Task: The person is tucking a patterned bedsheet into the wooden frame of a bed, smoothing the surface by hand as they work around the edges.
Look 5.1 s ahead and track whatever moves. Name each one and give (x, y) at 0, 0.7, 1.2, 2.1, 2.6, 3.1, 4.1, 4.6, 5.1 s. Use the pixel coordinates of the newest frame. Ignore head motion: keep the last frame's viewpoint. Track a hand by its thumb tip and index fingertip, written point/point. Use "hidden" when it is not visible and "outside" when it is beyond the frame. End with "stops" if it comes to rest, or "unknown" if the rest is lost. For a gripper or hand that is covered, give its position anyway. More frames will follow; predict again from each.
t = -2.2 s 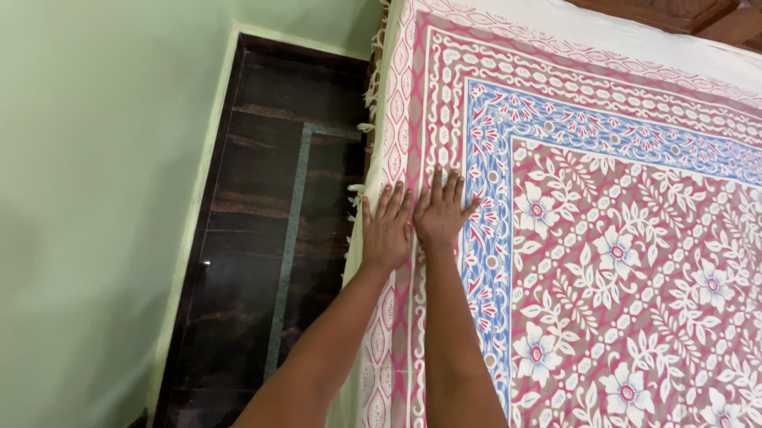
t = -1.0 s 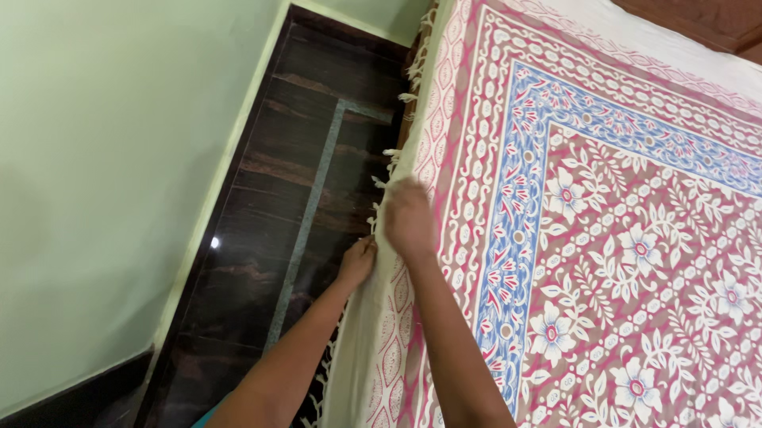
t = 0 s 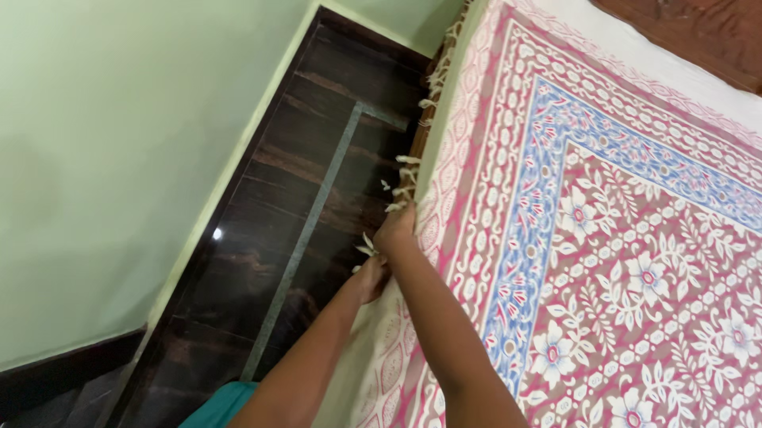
pink and blue floral bedsheet: (583, 244) (586, 245) (606, 278) (636, 333) (647, 354) (644, 358) (614, 413) (597, 419) outside
left hand: (390, 253)/(405, 261) (393, 249)/(385, 250) (443, 263)/(452, 230) (441, 265)/(446, 234) (430, 339)/(439, 304) (432, 338)/(442, 304) (433, 323)/(442, 289) (406, 414)/(408, 369) (407, 420)/(410, 371)
right hand: (380, 236)/(395, 222) (391, 209)/(389, 200) (460, 232)/(479, 210) (452, 298)/(467, 276) (452, 298)/(467, 277) (451, 296)/(468, 274) (438, 342)/(464, 322) (439, 341)/(466, 322) (431, 360)/(452, 337)

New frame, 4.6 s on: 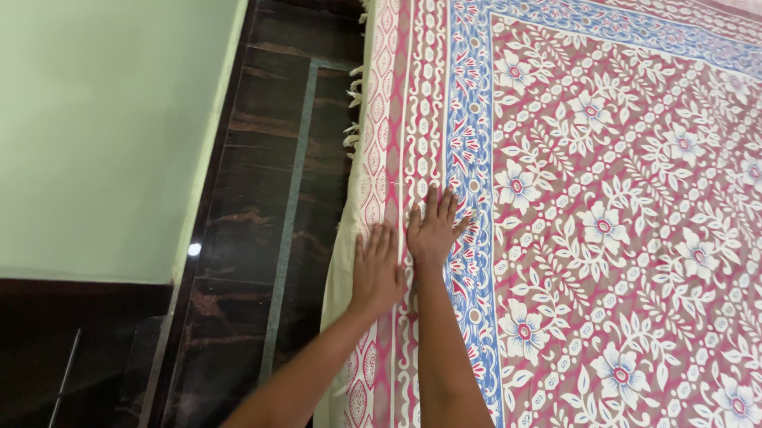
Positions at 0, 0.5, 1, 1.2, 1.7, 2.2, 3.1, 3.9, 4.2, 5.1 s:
pink and blue floral bedsheet: (554, 214) (551, 226) (556, 239) (551, 238) (526, 220) (510, 207) (510, 210) (511, 215) (530, 224) (652, 251)
left hand: (401, 265)/(393, 228) (402, 267)/(393, 225) (401, 265)/(393, 225) (398, 268)/(390, 227) (352, 284)/(350, 266) (351, 288)/(348, 279) (354, 286)/(354, 279) (323, 263)/(322, 254) (380, 278)/(378, 247) (402, 298)/(397, 259)
right hand: (416, 206)/(435, 187) (414, 225)/(428, 204) (413, 228)/(427, 206) (412, 229)/(426, 207) (371, 232)/(372, 215) (347, 261)/(353, 253) (343, 271)/(353, 254) (327, 254)/(330, 248) (401, 242)/(402, 222) (419, 302)/(437, 275)

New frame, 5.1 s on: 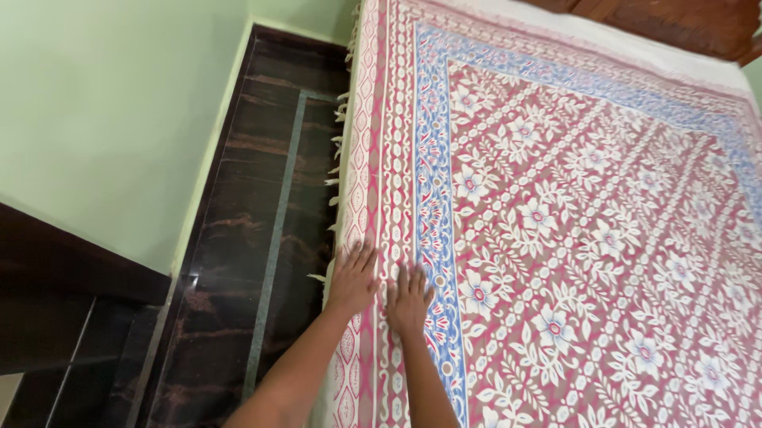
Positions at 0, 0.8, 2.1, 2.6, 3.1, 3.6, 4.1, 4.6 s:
pink and blue floral bedsheet: (548, 232) (567, 287) stops
left hand: (377, 279)/(373, 248) (372, 357)/(377, 305) outside outside outside outside outside outside
right hand: (390, 286)/(404, 265) (435, 350)/(447, 323) outside outside outside outside outside outside

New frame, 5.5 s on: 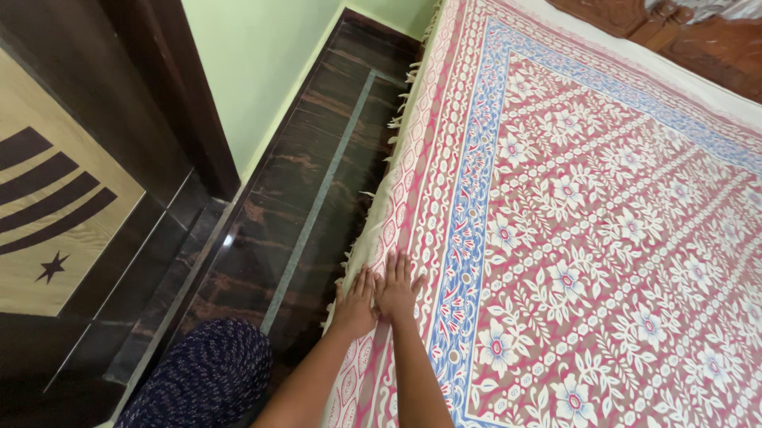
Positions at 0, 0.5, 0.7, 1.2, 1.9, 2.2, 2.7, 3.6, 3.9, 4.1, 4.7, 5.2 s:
pink and blue floral bedsheet: (560, 244) (541, 220) (531, 210) (521, 202) (514, 200) (516, 203) (514, 206) (517, 211) (521, 217) (524, 213) (523, 213) (529, 213)
left hand: (380, 307)/(368, 268) (360, 283)/(354, 256) (357, 279)/(346, 261) (354, 276)/(355, 269) (353, 268)/(369, 276) (356, 273)/(353, 277) (351, 274)/(354, 274) (392, 216)/(388, 196) (372, 194)/(369, 192) (362, 210)/(349, 206) (368, 193)/(371, 202) (371, 186)/(379, 196)
right hand: (377, 272)/(394, 250) (376, 267)/(393, 246) (366, 251)/(375, 233) (357, 250)/(362, 247) (351, 258)/(360, 243) (351, 261)/(360, 247) (350, 254)/(356, 249) (401, 197)/(414, 181) (399, 196)/(412, 182) (399, 195)/(411, 180) (397, 193)/(409, 179) (394, 192)/(410, 178)

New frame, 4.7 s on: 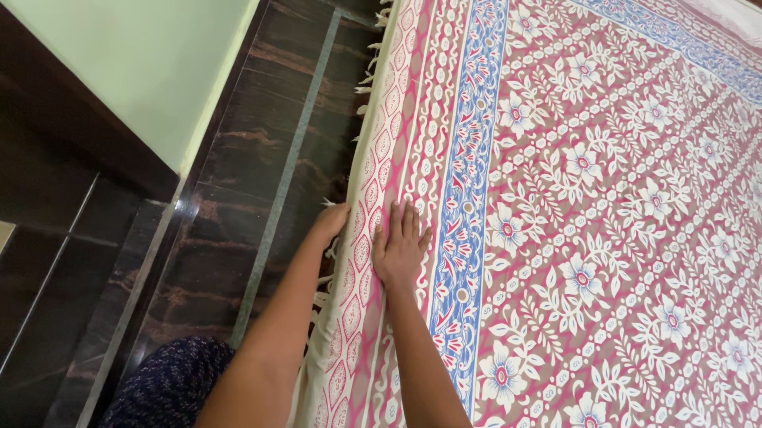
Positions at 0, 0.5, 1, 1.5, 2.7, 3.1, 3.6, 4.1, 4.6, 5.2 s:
pink and blue floral bedsheet: (548, 220) (558, 219) (544, 222) (540, 219) (601, 248) (610, 315) stops
left hand: (347, 204)/(352, 211) (350, 197)/(362, 205) (336, 229)/(330, 222) (342, 245)/(342, 253) (350, 345)/(338, 318) (314, 398)/(288, 334) outside outside outside outside
right hand: (381, 225)/(397, 201) (376, 224)/(398, 199) (379, 223)/(400, 199) (376, 224)/(396, 200) (357, 322)/(377, 288) (359, 397)/(373, 361) outside outside outside outside

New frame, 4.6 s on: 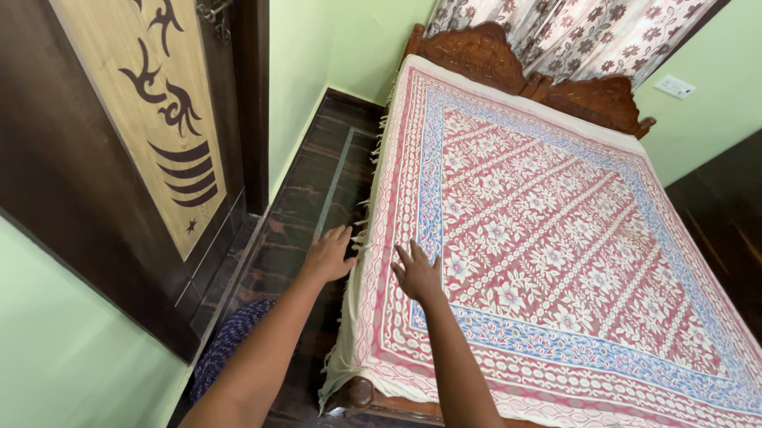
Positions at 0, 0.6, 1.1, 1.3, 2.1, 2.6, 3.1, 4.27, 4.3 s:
pink and blue floral bedsheet: (536, 238) (536, 238) (512, 231) (513, 228) (514, 236) (507, 232) (488, 235) (480, 220) (479, 219)
left hand: (354, 260)/(348, 225) (368, 297)/(363, 271) (365, 321)/(361, 304) (362, 320)/(362, 307) (371, 315)/(362, 312) (354, 307)/(349, 309) (356, 289)/(349, 290) (359, 297)/(360, 290) (359, 297)/(360, 290)
right hand: (393, 261)/(398, 242) (388, 286)/(393, 270) (371, 309)/(376, 290) (369, 318)/(374, 297) (377, 314)/(382, 309) (378, 298)/(382, 298) (375, 276)/(383, 261) stops

